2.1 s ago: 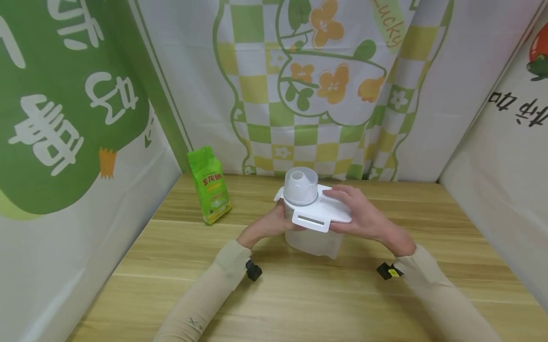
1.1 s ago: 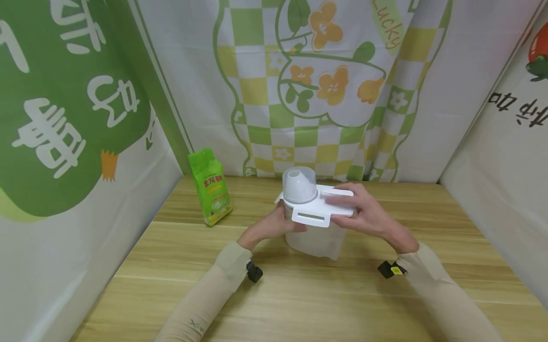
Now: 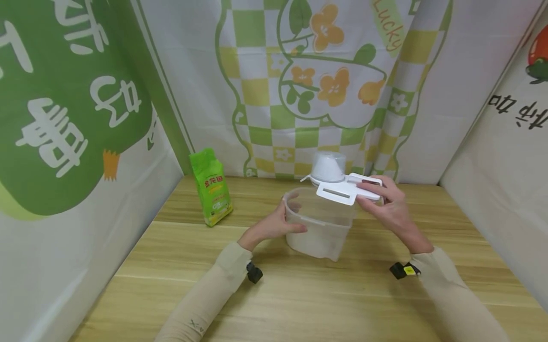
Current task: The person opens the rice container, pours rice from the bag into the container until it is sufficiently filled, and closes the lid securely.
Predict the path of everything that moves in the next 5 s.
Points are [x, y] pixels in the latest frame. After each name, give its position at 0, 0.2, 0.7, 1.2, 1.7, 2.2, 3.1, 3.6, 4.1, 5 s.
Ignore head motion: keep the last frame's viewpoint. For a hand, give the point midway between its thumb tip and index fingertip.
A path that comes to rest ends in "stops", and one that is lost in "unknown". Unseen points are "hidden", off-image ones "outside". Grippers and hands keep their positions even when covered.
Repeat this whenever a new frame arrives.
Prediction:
white container lid with clear measuring cup: [342, 182] [350, 181] [370, 183] [387, 189] [406, 197] [412, 202] [421, 208] stops
left hand: [295, 209] [295, 209] [294, 208] [294, 208] [294, 209] [294, 209] [293, 209] [293, 209] [292, 209] [268, 204]
right hand: [351, 195] [358, 194] [375, 197] [388, 200] [403, 207] [408, 212] [417, 222] [421, 230] [421, 230] [410, 216]

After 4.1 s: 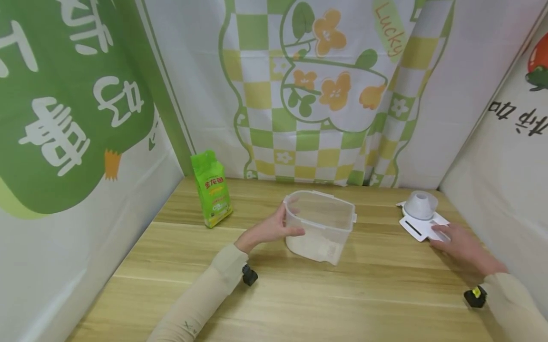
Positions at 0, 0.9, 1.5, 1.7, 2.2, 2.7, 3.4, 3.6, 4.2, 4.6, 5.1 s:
left hand: [293, 212] [269, 206] [246, 196] [238, 195] [215, 190] [188, 181] [193, 180] [197, 183] [212, 198] [215, 202] [215, 203]
right hand: [421, 234] [410, 220] [366, 208] [356, 208] [347, 212] [343, 215] [339, 218] [338, 219] [334, 221] [330, 221] [330, 222]

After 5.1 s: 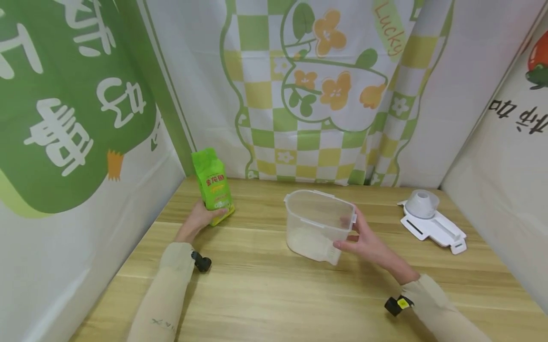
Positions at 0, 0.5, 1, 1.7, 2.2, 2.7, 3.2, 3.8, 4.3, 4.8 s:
green rice bag: [213, 187] [211, 186] [207, 181] [211, 169] [244, 165] [266, 172] [281, 185] [285, 189] [290, 193] [292, 193]
left hand: [217, 203] [216, 201] [215, 194] [221, 178] [244, 181] [252, 187] [259, 195] [264, 197] [270, 197] [273, 194]

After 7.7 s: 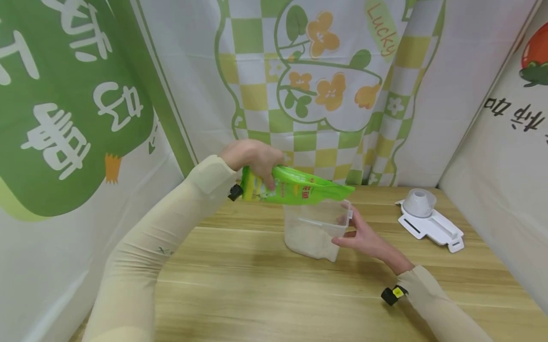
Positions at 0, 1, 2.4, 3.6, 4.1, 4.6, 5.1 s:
left hand: [269, 185] [270, 186] [269, 180] [267, 172] [271, 168] [274, 172] [276, 170]

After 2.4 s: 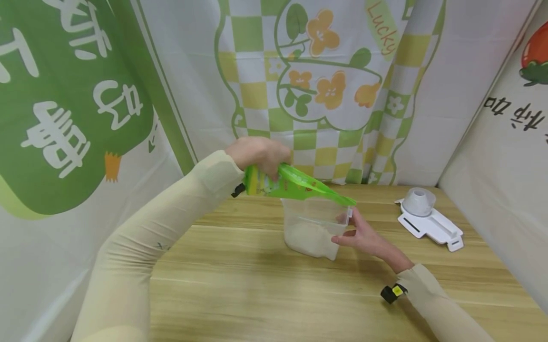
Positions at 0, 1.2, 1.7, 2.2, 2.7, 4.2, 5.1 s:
left hand: [268, 179] [267, 171] [271, 167] [274, 171] [276, 169] [275, 173] [278, 166]

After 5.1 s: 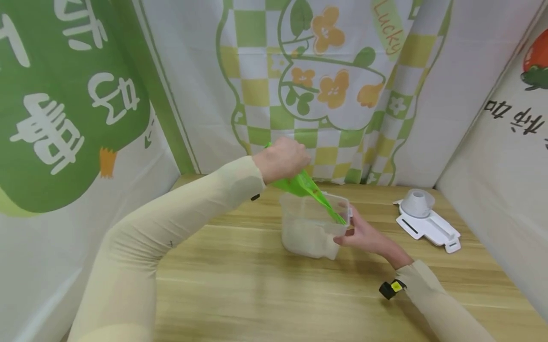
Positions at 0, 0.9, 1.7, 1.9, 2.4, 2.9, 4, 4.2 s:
left hand: [281, 166] [285, 167] [286, 166] [287, 165] [290, 158] stops

